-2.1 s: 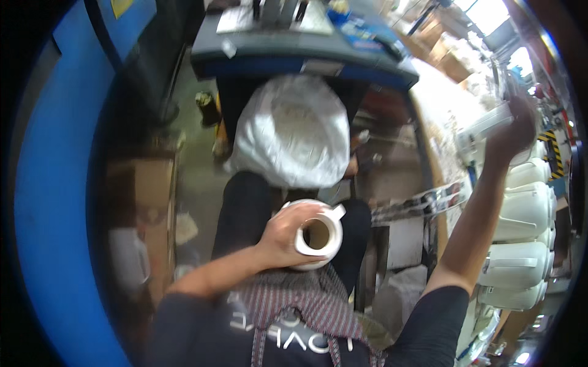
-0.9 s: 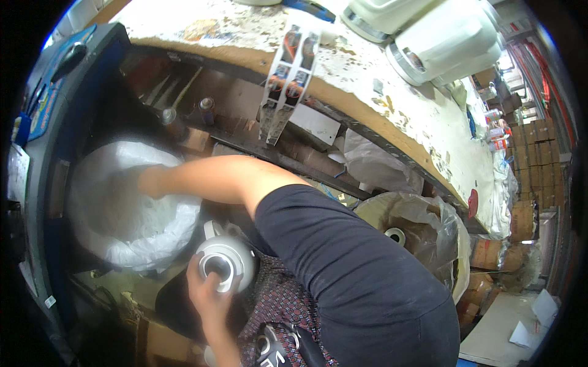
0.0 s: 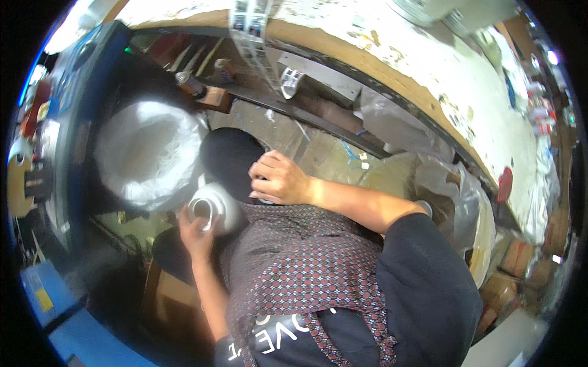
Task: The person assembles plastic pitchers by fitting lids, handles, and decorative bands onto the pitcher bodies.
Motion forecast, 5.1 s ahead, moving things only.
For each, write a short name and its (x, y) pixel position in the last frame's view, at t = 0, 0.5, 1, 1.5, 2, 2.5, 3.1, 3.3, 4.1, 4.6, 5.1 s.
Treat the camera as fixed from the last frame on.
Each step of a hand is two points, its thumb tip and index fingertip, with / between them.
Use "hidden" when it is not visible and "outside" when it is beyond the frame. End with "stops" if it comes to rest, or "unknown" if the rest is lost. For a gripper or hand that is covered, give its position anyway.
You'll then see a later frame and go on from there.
white pitcher body: (214, 209) (223, 198) (204, 194) (207, 198) stops
small white ring: (264, 195) (268, 187) (182, 189) (215, 169) (214, 170) (214, 172) (227, 122) (148, 126) hidden hidden hidden
white U-shaped carry handle: hidden hidden hidden (238, 333) (279, 277) (281, 276) (136, 289) (94, 283) (137, 113) (141, 106) (65, 109)
left hand: (215, 218)/(205, 224) (219, 216)/(207, 220) (207, 227)/(179, 230) (182, 273)/(181, 276) (290, 274)/(294, 273) (274, 270)/(272, 268) (163, 292)/(155, 288) (135, 284)/(126, 278) unknown
right hand: (257, 197)/(260, 186) (273, 202)/(267, 188) (201, 194)/(184, 190) (222, 178)/(224, 168) (233, 173)/(228, 169) (220, 182)/(220, 176) (222, 121)/(227, 117) (148, 130)/(151, 119) (206, 138)/(223, 147) (206, 123)/(209, 148) (176, 127)/(163, 142)

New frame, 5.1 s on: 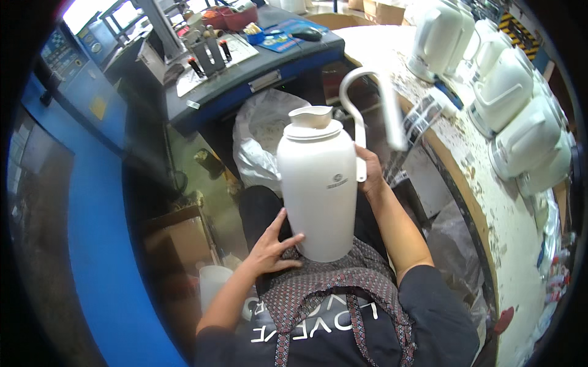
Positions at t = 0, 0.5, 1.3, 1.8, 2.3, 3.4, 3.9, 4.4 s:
white U-shaped carry handle: (366, 81) (365, 78) (341, 122) (316, 127) (275, 160) (282, 168) (230, 177) (278, 149)
white pitcher body with logo: (318, 188) (289, 204) (310, 218) (308, 212) (307, 218) (337, 228) (314, 197) (314, 144)
left hand: (300, 265)/(303, 231) (249, 175)/(243, 177) (307, 274)/(287, 252) (324, 288)/(312, 259) (282, 207)/(285, 181) (322, 189)/(313, 181) (278, 136)/(287, 153) (278, 185)/(268, 151)
right hand: (354, 142)/(337, 142) (362, 116)/(352, 132) (341, 191)/(349, 206) (348, 189)/(346, 195) (345, 222)/(328, 192) (376, 234)/(360, 210) (447, 176)/(433, 130) (354, 139)/(345, 144)

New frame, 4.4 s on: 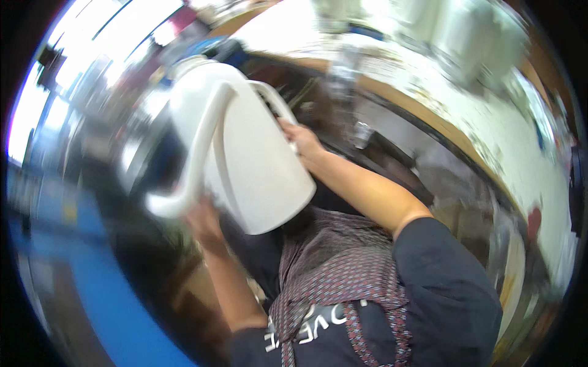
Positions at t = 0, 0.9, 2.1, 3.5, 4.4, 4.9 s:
white U-shaped carry handle: (184, 188) (324, 267) (279, 324) (305, 302) (297, 335) (257, 233)
white pitcher body with logo: (243, 147) (299, 223) (296, 268) (261, 295) (272, 300) (287, 253)
purple and chrome pitcher base: (277, 320) (277, 320) (157, 310) (293, 229) (262, 284) (321, 182)
left hand: (220, 212)/(195, 183) (185, 324)/(187, 323) (194, 336)/(177, 313) (219, 265)/(226, 268) (197, 308)/(223, 309) (325, 331)/(298, 324)
right hand: (282, 120)/(276, 129) (298, 193)/(291, 185) (258, 277)/(233, 253) (320, 254)/(315, 201) (333, 296)/(310, 238) (325, 165)/(325, 168)

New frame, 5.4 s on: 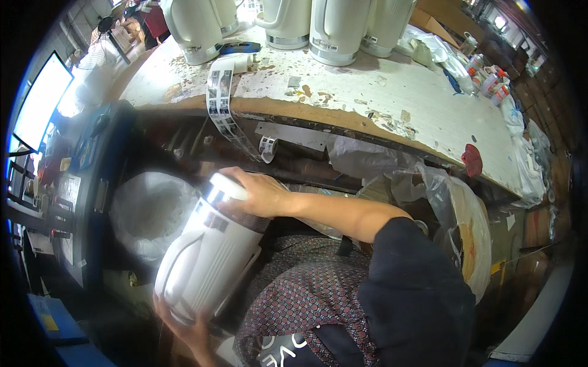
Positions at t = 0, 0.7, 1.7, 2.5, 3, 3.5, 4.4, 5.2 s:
white pitcher body: (207, 246) (207, 246) (207, 246) (226, 237) (232, 233) (232, 236) (232, 238) (226, 241)
white U-shaped carry handle: (243, 271) (171, 289) hidden hidden hidden hidden hidden hidden
white pitcher body with logo: (207, 261) (188, 285) (197, 187) (422, 44) stops
purple and chrome pitcher base: (231, 197) (222, 241) (211, 262) hidden hidden hidden hidden hidden
cardboard box with plastic liner: (436, 220) (436, 220) (436, 220) (436, 220) (436, 220) (432, 233) (457, 303) (452, 304)
left hand: (191, 310)/(159, 296) (159, 318)/(159, 302) (95, 187)/(94, 168) (223, 240)/(209, 233) (224, 254)/(215, 253) (212, 241)/(200, 241) (204, 225)/(196, 221) (204, 234)/(194, 226)
right hand: (225, 210)/(225, 174) (263, 283)/(244, 246) (222, 213)/(224, 200) (438, 82)/(448, 77) (354, 221)/(364, 231) (397, 240)/(398, 240) (518, 295)/(515, 304) (420, 231)/(424, 224)

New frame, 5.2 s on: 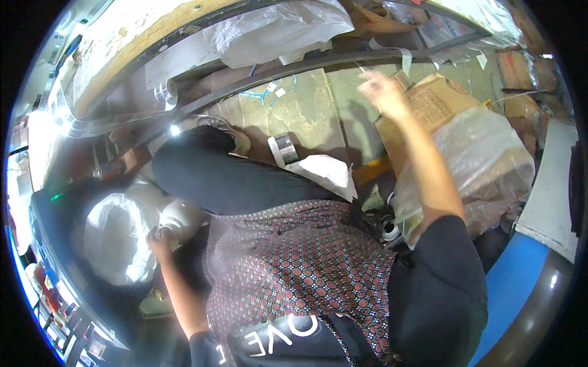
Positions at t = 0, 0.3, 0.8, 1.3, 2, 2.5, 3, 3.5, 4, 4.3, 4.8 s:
white pitcher body: (179, 220) (174, 228) (170, 225) (192, 216) (187, 239) stops
white and chrome pitcher base: (283, 150) (286, 152) (277, 127) (538, 124) (519, 184) hidden hidden hidden hidden hidden hidden
left hand: (163, 229)/(153, 228) (166, 243)/(155, 240) (162, 238)/(149, 235) (171, 212)/(162, 210) (141, 245)/(137, 239) (147, 214)/(145, 202) (155, 182)/(147, 183) (249, 72)/(245, 82) (241, 25)/(243, 32) outside (236, 15)/(233, 3)
right hand: (362, 90)/(363, 78) (275, 150)/(294, 126) (282, 131)/(282, 122) (503, 124)/(508, 129) (508, 154)/(512, 180) (502, 163)/(487, 156) (412, 99)/(407, 90) (261, 104)/(265, 95) (309, 44)/(309, 44) (310, 35)/(312, 37) (297, 55)/(295, 55)

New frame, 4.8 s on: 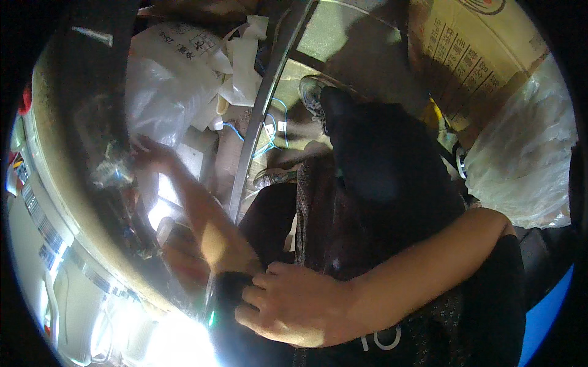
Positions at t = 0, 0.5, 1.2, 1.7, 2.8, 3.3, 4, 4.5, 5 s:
white pitcher body: (301, 292) (301, 292) (301, 292) (301, 292) (301, 292) (301, 292) (301, 292) (304, 294) outside
white backing paper strip: (239, 69) (239, 69) (247, 36) (316, 33) (327, 260) (316, 293) (308, 225) (291, 253) (289, 237)
left hand: (162, 128)/(144, 130) (222, 89)/(210, 91) (234, 76)/(231, 76) (259, 66)/(244, 58) (294, 254)/(289, 242) (337, 270)/(336, 263) (306, 284)/(295, 293) (297, 297)/(301, 294) outside
right hand: (260, 321)/(258, 311) (267, 302)/(244, 276) (269, 292)/(255, 265) (280, 297)/(255, 267) (328, 252)/(284, 241) (345, 250)/(327, 232) (321, 208)/(312, 193) (303, 227)/(289, 213) (295, 207)/(285, 197)

